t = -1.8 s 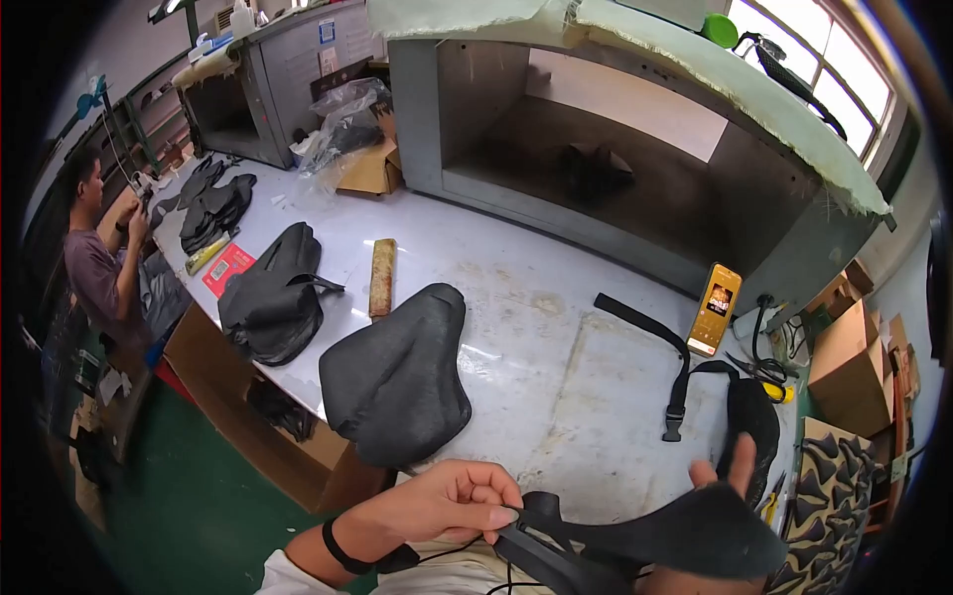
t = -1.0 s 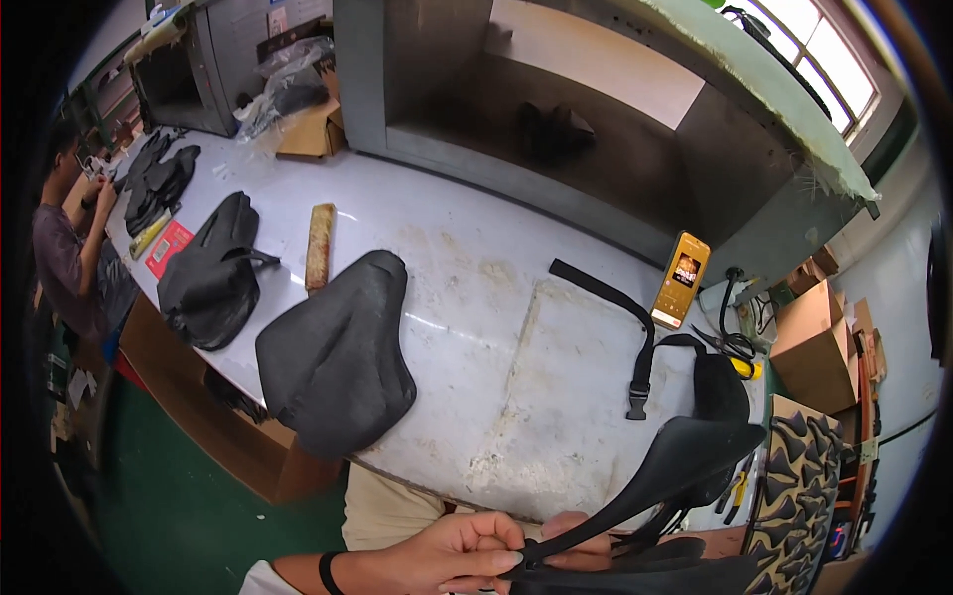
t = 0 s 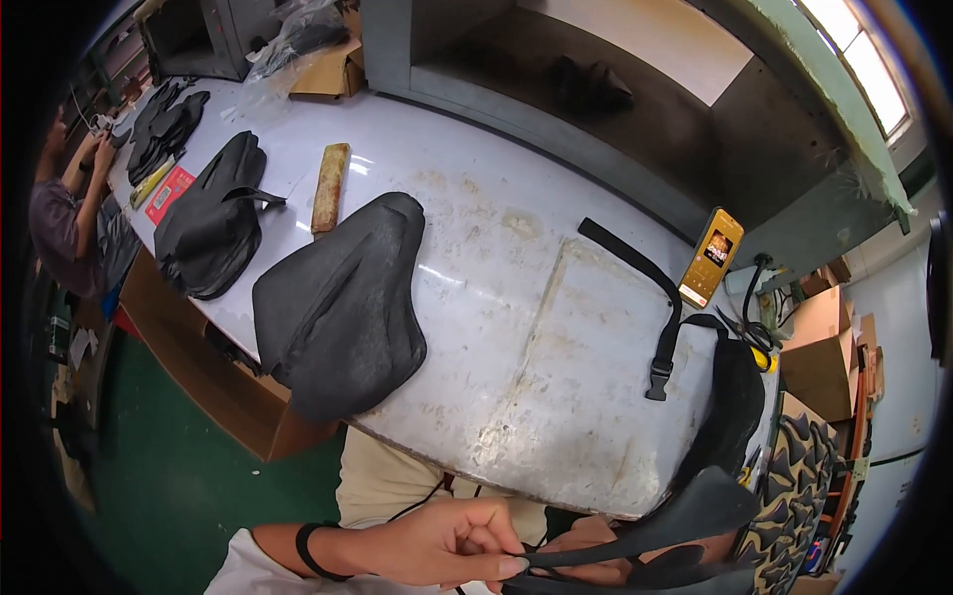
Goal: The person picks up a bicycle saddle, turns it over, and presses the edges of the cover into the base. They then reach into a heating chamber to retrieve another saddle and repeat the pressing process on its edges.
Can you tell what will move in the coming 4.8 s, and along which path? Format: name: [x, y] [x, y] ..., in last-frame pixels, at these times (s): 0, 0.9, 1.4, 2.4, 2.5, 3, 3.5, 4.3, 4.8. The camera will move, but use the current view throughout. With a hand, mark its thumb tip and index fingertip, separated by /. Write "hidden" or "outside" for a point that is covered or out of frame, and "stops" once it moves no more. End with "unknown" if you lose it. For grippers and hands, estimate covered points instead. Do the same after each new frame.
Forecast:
black split saddle cover with padding: [648, 547] [648, 540] [653, 533] [587, 525] [590, 529] [588, 536] [581, 525] [561, 553] [534, 560]
left hand: [523, 561]/[532, 548] [512, 565]/[553, 538] [519, 575]/[561, 543] [533, 518]/[513, 431] [526, 533]/[519, 449] [535, 544]/[524, 450] [522, 537]/[495, 447] [508, 546]/[530, 475] [502, 565]/[552, 495]
right hand: [558, 573]/[539, 563] [585, 549]/[555, 531] [578, 547]/[548, 535] [613, 552]/[576, 542] [617, 555]/[580, 544] [620, 562]/[591, 551] [603, 552]/[581, 541] [573, 560]/[594, 557] [562, 591]/[583, 581]

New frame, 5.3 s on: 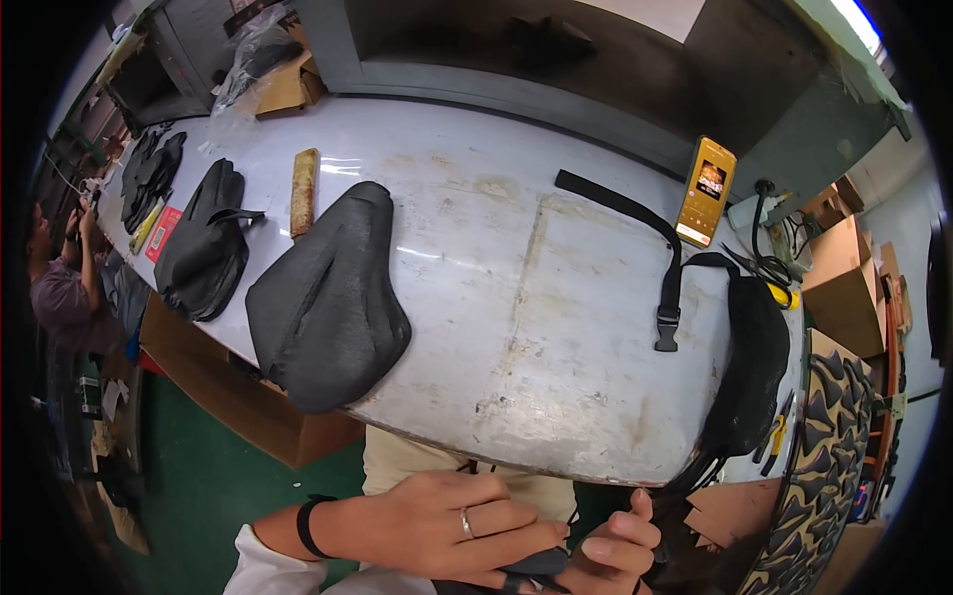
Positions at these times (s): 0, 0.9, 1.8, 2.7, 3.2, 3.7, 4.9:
black split saddle cover with padding: [533, 568] [559, 543] [558, 507] [554, 511] [563, 543] [571, 554] [585, 550]
left hand: [528, 571]/[569, 526] [526, 558]/[565, 480] [519, 550]/[405, 409] [479, 536]/[514, 462] [529, 568]/[584, 503] [523, 578]/[581, 532] [542, 571]/[590, 523]
right hand: [544, 587]/[552, 568] [536, 570]/[623, 460] [553, 551]/[549, 536] [540, 518]/[539, 490] [569, 528]/[555, 511] [599, 526]/[559, 505] [564, 532]/[567, 512]

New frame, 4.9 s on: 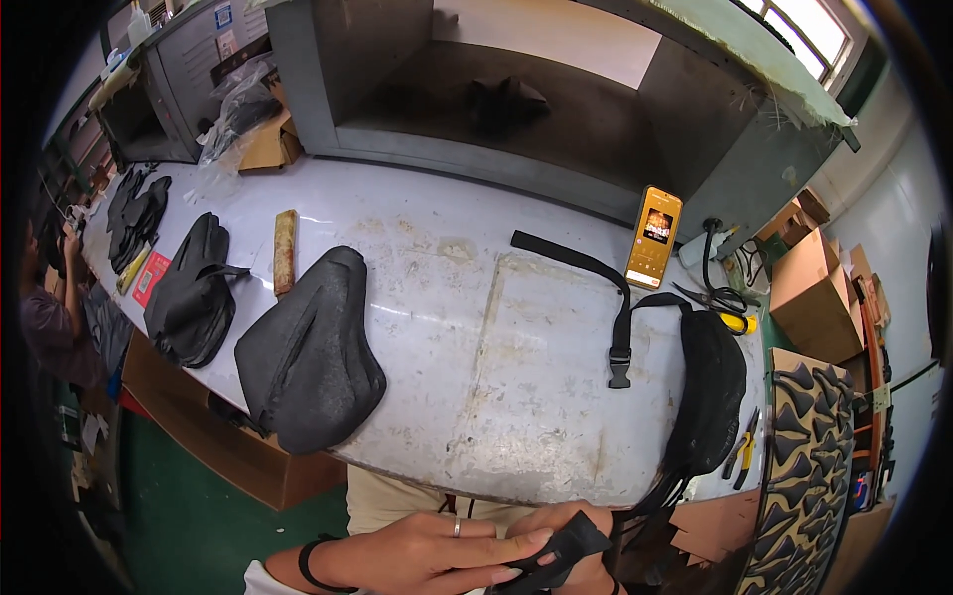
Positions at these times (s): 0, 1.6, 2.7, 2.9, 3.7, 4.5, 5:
black split saddle cover with padding: [554, 562] [551, 546] [547, 536] [555, 544] [531, 511] [542, 517] [520, 481]
left hand: [516, 580]/[552, 536] [497, 571]/[533, 525] [498, 565]/[536, 522] [506, 569]/[544, 527] [494, 542]/[496, 478] [513, 562]/[529, 500] [501, 529]/[450, 419]
right hand: [534, 548]/[538, 532] [515, 562]/[514, 548] [555, 534]/[480, 548] [552, 543]/[498, 531] [519, 576]/[501, 555] [541, 513]/[555, 437] [519, 544]/[507, 560]

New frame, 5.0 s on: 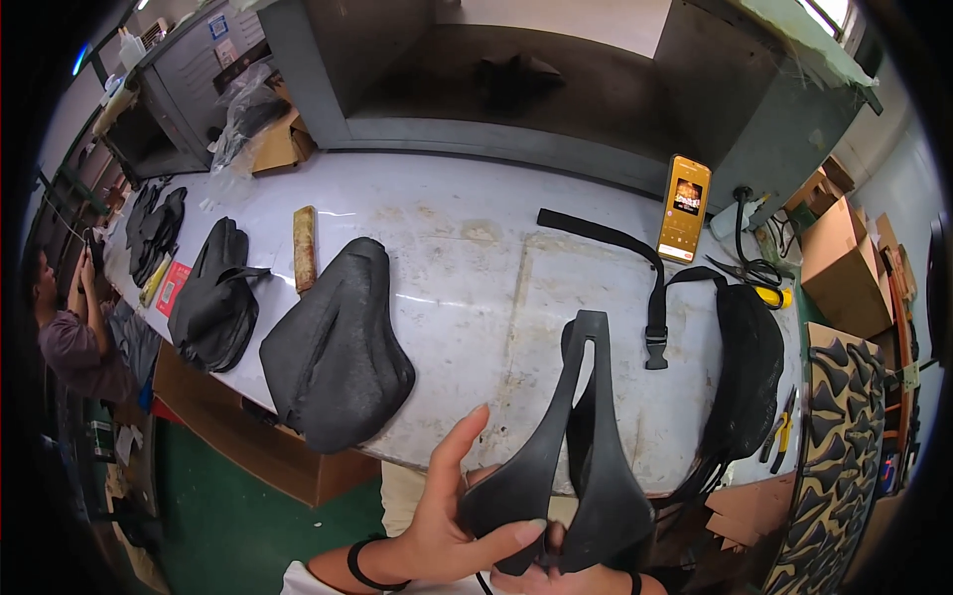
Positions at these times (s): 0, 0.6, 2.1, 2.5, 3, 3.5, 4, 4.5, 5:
black split saddle cover with padding: [554, 473] [526, 439] [560, 473] [516, 435] [463, 460] [441, 485] [445, 495] [474, 482] [507, 496]
left hand: [533, 525]/[478, 410] [504, 491]/[436, 422] [504, 540]/[491, 456] [493, 474]/[462, 413] [500, 504]/[498, 411] [540, 532]/[537, 442] [531, 559]/[541, 516] [504, 558]/[523, 533] [533, 516]/[536, 517]
right hand: [552, 539]/[540, 554] [548, 524]/[544, 571] [597, 570]/[606, 543] [530, 582]/[549, 546] [541, 500]/[545, 470] [542, 490]/[547, 488] [529, 494]/[531, 498] [530, 521]/[518, 528] [552, 508]/[553, 494]

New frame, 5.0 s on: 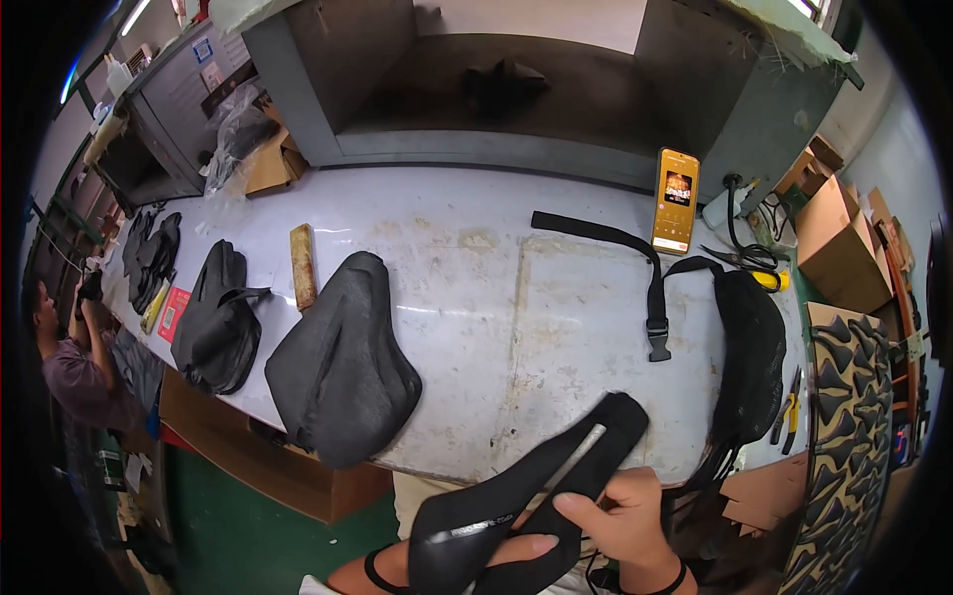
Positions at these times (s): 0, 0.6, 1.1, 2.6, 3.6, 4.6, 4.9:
black split saddle cover with padding: [521, 498] [534, 507] [463, 507] [456, 547] [438, 512] [434, 486] [442, 467]
left hand: [549, 516]/[552, 517] [548, 508]/[558, 504] [486, 480]/[483, 453] [518, 527]/[525, 474] [467, 459]/[507, 461] [487, 507]/[484, 489] [505, 511]/[516, 499]
right hand: [567, 507]/[567, 494] [592, 542]/[554, 546] [538, 521]/[544, 519] [541, 492]/[540, 504] [535, 537]/[516, 565] [514, 518]/[523, 489] [531, 512]/[551, 489]

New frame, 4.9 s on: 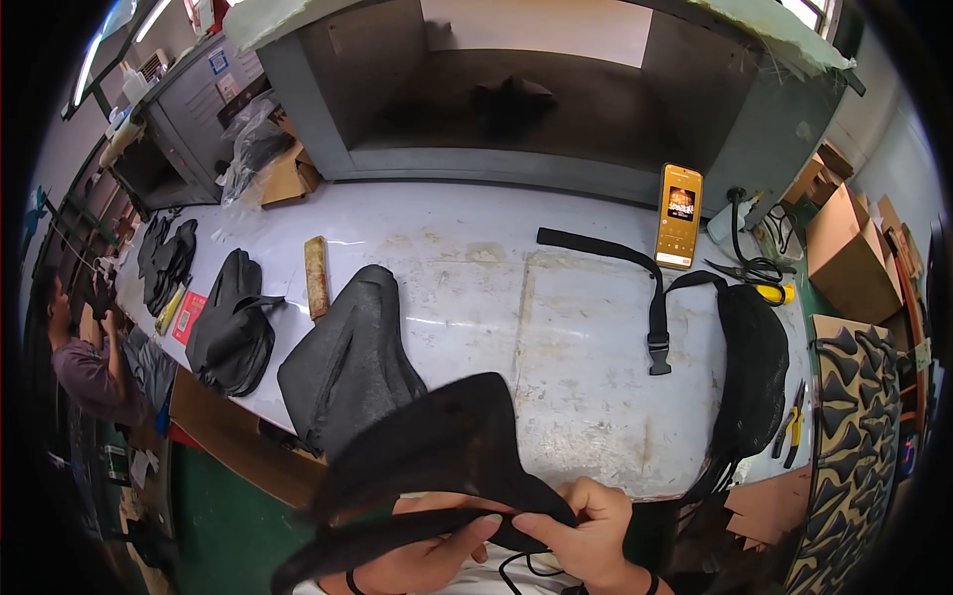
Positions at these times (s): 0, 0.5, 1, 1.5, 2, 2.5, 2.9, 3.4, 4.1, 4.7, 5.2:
black split saddle cover with padding: [439, 469] [428, 505] [468, 553] [468, 563] [471, 553] [471, 510] [628, 98] [639, 125] stops
black split saddle cover: [512, 104] [512, 104] [512, 104] [512, 104] [512, 104] [512, 104] [512, 104] [510, 128] [450, 545] [453, 530] [466, 516]
left hand: [497, 513]/[509, 502] [488, 535]/[502, 487] [494, 477]/[487, 507] [508, 502]/[509, 489] [504, 487]/[515, 496] [401, 431]/[416, 415] [479, 444]/[485, 438] [469, 444]/[474, 445] [463, 576]/[449, 497] [416, 528]/[383, 505] [424, 525]/[379, 489]
right hand: [525, 517]/[545, 495] [581, 500]/[605, 452] [516, 483]/[528, 439] [510, 493]/[531, 453] [526, 486]/[530, 513] [538, 465]/[543, 437] [608, 148]/[610, 129] [506, 155]/[507, 141] [480, 539]/[483, 519] [601, 576]/[598, 557] outside

